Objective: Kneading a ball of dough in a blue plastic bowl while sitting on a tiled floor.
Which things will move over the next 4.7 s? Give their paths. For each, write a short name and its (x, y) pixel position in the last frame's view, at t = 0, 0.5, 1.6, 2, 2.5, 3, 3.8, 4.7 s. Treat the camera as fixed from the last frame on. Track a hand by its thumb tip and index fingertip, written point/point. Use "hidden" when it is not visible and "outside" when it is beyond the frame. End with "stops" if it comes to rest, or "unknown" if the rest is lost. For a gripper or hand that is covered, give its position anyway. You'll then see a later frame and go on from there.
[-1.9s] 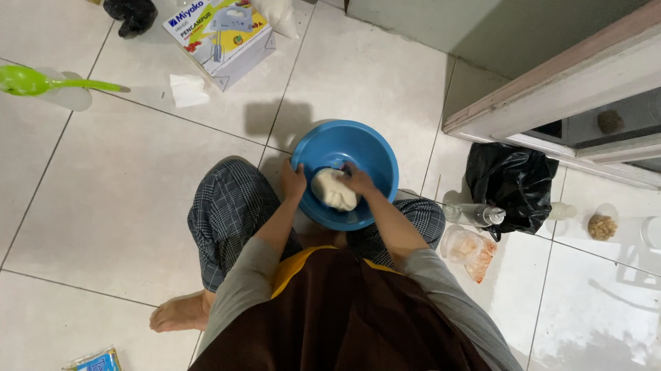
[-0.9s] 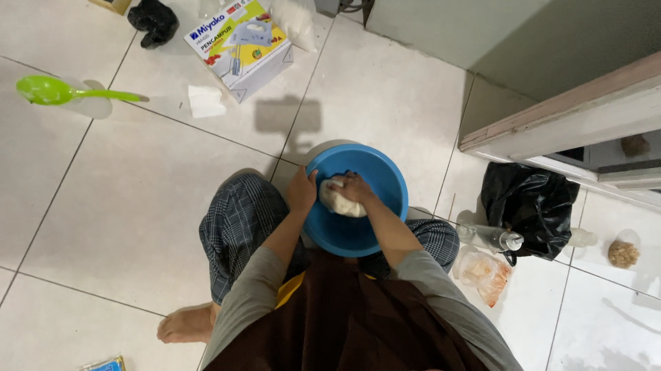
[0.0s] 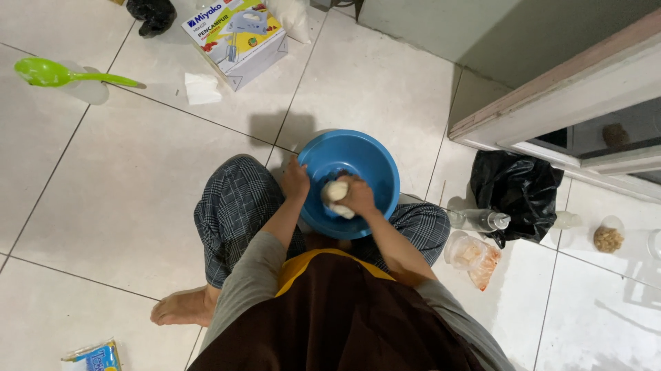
ball of white dough: (339, 198) (341, 190) (334, 187) (335, 196) (341, 174) (342, 187) (339, 194) (339, 201)
right hand: (333, 200)/(338, 182) (343, 208)/(363, 187) (321, 166)/(328, 159) (321, 197)/(326, 178) (340, 176)/(353, 166) (344, 197)/(348, 199) (318, 207)/(326, 183) (336, 203)/(338, 186)

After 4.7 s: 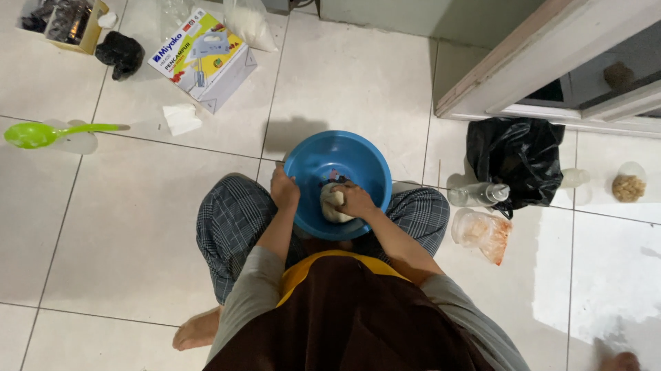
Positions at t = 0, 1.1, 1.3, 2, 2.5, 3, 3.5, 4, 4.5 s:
ball of white dough: (336, 203) (337, 192) (338, 201) (334, 192) (339, 203) (341, 188) (340, 192) (339, 190) (340, 207)
right hand: (333, 206)/(332, 189) (327, 183)/(330, 170) (322, 216)/(324, 196) (317, 179)/(325, 173) (340, 203)/(336, 188) (340, 209)/(337, 201) (321, 203)/(322, 182) (321, 180)/(329, 169) (337, 210)/(338, 193)

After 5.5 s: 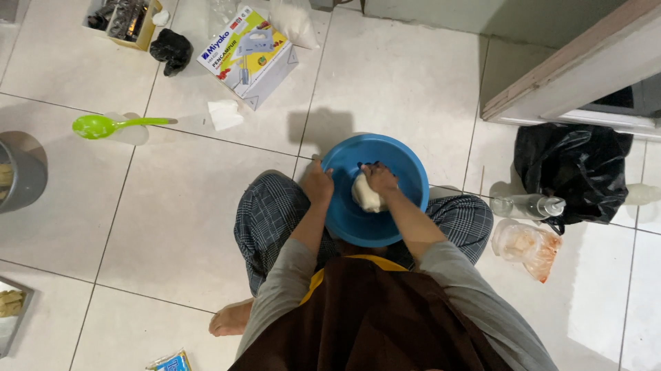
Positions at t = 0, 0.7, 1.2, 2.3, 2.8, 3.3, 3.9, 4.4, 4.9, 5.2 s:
ball of white dough: (369, 193) (374, 215) (370, 203) (372, 212) (365, 203) (358, 202) (363, 208) (356, 186) (358, 210) (357, 175)
right hand: (362, 165)/(367, 169) (354, 224)/(358, 210) (348, 186)/(357, 189) (368, 210)/(366, 198) (372, 216)/(368, 214) (348, 184)/(354, 181) (353, 233)/(359, 201) (342, 176)/(355, 164) (366, 221)/(362, 198) (369, 191)/(363, 176)

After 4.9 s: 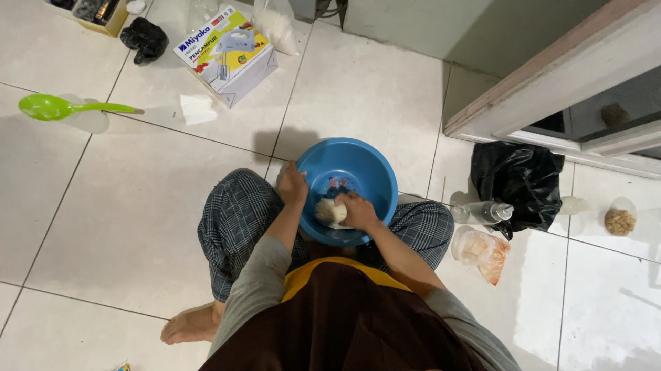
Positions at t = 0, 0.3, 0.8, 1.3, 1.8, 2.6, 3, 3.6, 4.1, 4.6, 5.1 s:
ball of white dough: (333, 212) (335, 178) (337, 189) (334, 216) (337, 203) (346, 202) (344, 205) (334, 213) (341, 200) (341, 199) (341, 207)
right hand: (340, 223)/(338, 201) (345, 194)/(341, 179) (341, 154)/(343, 159) (328, 221)/(336, 214) (326, 191)/(331, 177) (342, 208)/(354, 188) (344, 205)/(355, 200) (317, 198)/(322, 199) (337, 169)/(340, 173) (329, 180)/(330, 176) (335, 208)/(340, 197)

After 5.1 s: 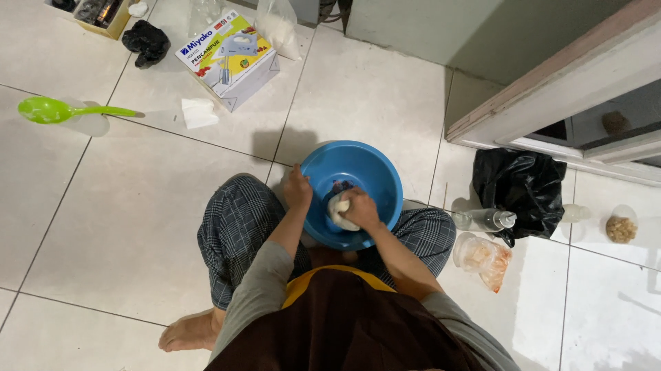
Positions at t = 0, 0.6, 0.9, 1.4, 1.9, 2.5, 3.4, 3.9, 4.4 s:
ball of white dough: (344, 210) (352, 197) (354, 199) (347, 211) (343, 197) (343, 196) (341, 211) (341, 200) (337, 212)
right hand: (338, 211)/(343, 200) (360, 214)/(369, 210) (345, 181)/(355, 173) (327, 227)/(327, 214) (329, 186)/(332, 181) (331, 182)/(329, 172) (329, 220)/(330, 198) (327, 177)/(336, 179) (334, 217)/(336, 194)

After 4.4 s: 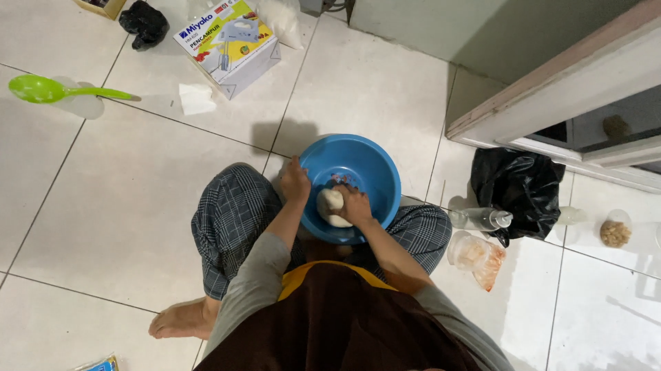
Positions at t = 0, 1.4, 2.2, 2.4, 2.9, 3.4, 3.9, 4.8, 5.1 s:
ball of white dough: (334, 207) (334, 199) (338, 212) (339, 203) (338, 193) (339, 210) (345, 177) (343, 194) (343, 192)
left hand: (305, 167)/(296, 156) (312, 170)/(300, 163) (310, 168)/(299, 162) (311, 169)/(298, 161) (308, 167)/(297, 162) (309, 167)/(299, 162) (310, 176)/(302, 170) (311, 185)/(304, 178) (313, 183)/(308, 177)
right hand: (330, 212)/(334, 189) (340, 155)/(341, 171) (334, 213)/(335, 200) (329, 194)/(338, 185) (331, 169)/(336, 169) (341, 222)/(336, 198) (349, 194)/(341, 184) (348, 194)/(365, 181) (349, 192)/(366, 179)

